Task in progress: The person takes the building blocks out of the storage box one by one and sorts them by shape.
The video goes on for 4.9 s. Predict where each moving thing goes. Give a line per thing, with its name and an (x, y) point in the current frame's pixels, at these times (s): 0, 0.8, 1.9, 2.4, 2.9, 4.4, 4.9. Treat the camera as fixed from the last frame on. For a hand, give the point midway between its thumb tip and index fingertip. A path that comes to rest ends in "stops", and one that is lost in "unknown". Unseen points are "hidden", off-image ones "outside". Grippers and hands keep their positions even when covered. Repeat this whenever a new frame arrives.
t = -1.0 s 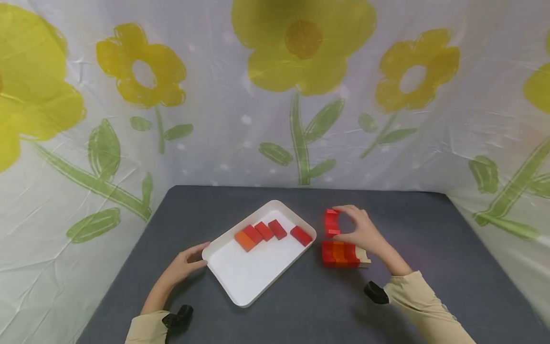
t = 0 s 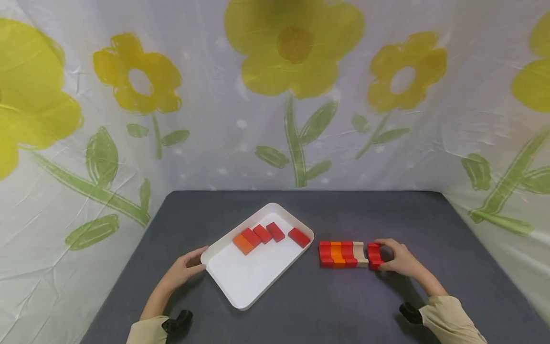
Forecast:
right hand: (370, 254) (366, 253) (357, 238) (313, 221) (275, 224) (273, 236) (273, 233)

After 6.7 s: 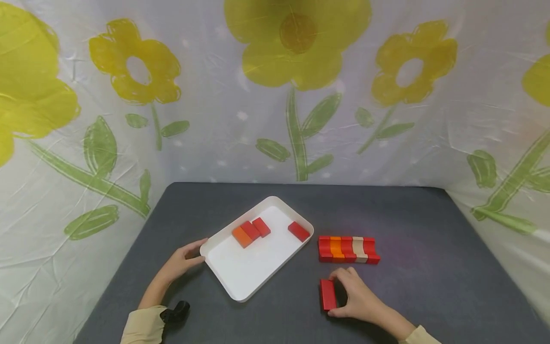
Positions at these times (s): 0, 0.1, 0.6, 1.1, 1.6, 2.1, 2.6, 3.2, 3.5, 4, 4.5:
red rectangular block: (261, 226) (261, 226) (261, 226) (261, 226) (261, 226) (261, 226) (263, 229) (264, 231) (265, 232) (265, 226) (286, 230)
right hand: (321, 295) (322, 296) (323, 298) (314, 279) (277, 237) (254, 226) (258, 229) (259, 233) (261, 233) (261, 228) (280, 232)

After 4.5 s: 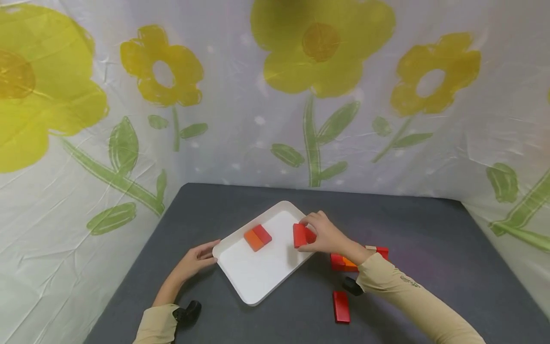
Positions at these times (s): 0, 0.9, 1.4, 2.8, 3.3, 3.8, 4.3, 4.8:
red rectangular block: (300, 235) (348, 285) (360, 303) (357, 306) (357, 313) stops
right hand: (293, 237) (339, 283) (350, 301) (346, 303) (331, 256) (289, 224) (264, 220) (252, 233)

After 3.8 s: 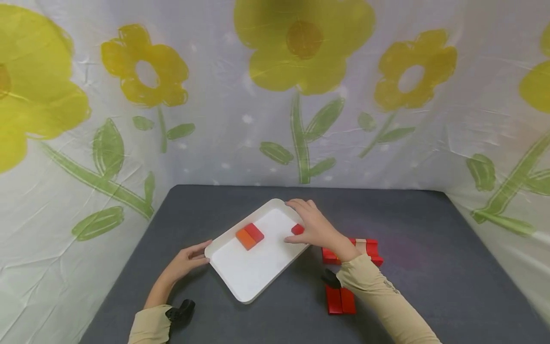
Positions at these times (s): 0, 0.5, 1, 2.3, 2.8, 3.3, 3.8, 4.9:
red rectangular block: (254, 233) (254, 233) (253, 231) (256, 236) (257, 235) (264, 232) (284, 232) (354, 282)
right hand: (280, 221) (255, 218) (244, 232) (252, 237) (253, 233) (259, 231) (280, 233) (344, 281)

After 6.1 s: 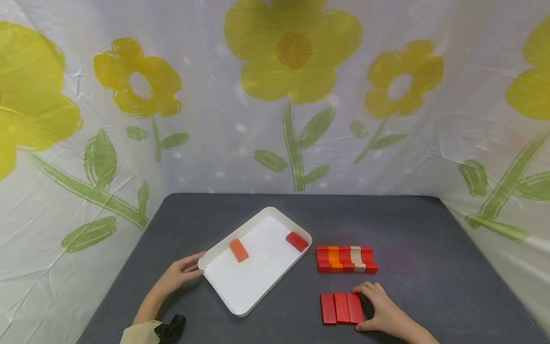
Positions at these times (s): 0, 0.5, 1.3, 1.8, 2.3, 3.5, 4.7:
orange rectangular block: (239, 250) (239, 250) (239, 250) (239, 250) (239, 250) (242, 251) (274, 250)
right hand: (345, 309) (342, 308) (295, 242) (244, 232) (231, 249) (240, 251) (271, 250)

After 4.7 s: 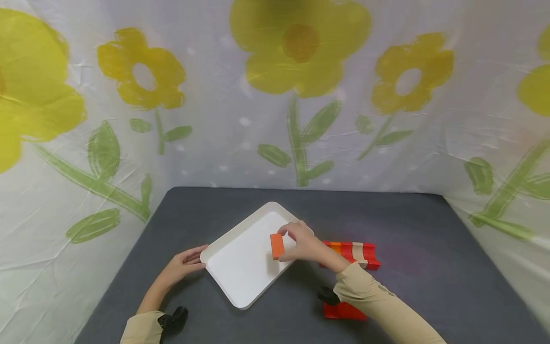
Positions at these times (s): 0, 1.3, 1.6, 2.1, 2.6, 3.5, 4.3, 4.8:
orange rectangular block: (277, 246) (362, 293) (370, 303) (369, 305) stops
right hand: (274, 245) (355, 291) (364, 303) (362, 304) (348, 287) (293, 235) (288, 238) (288, 239)

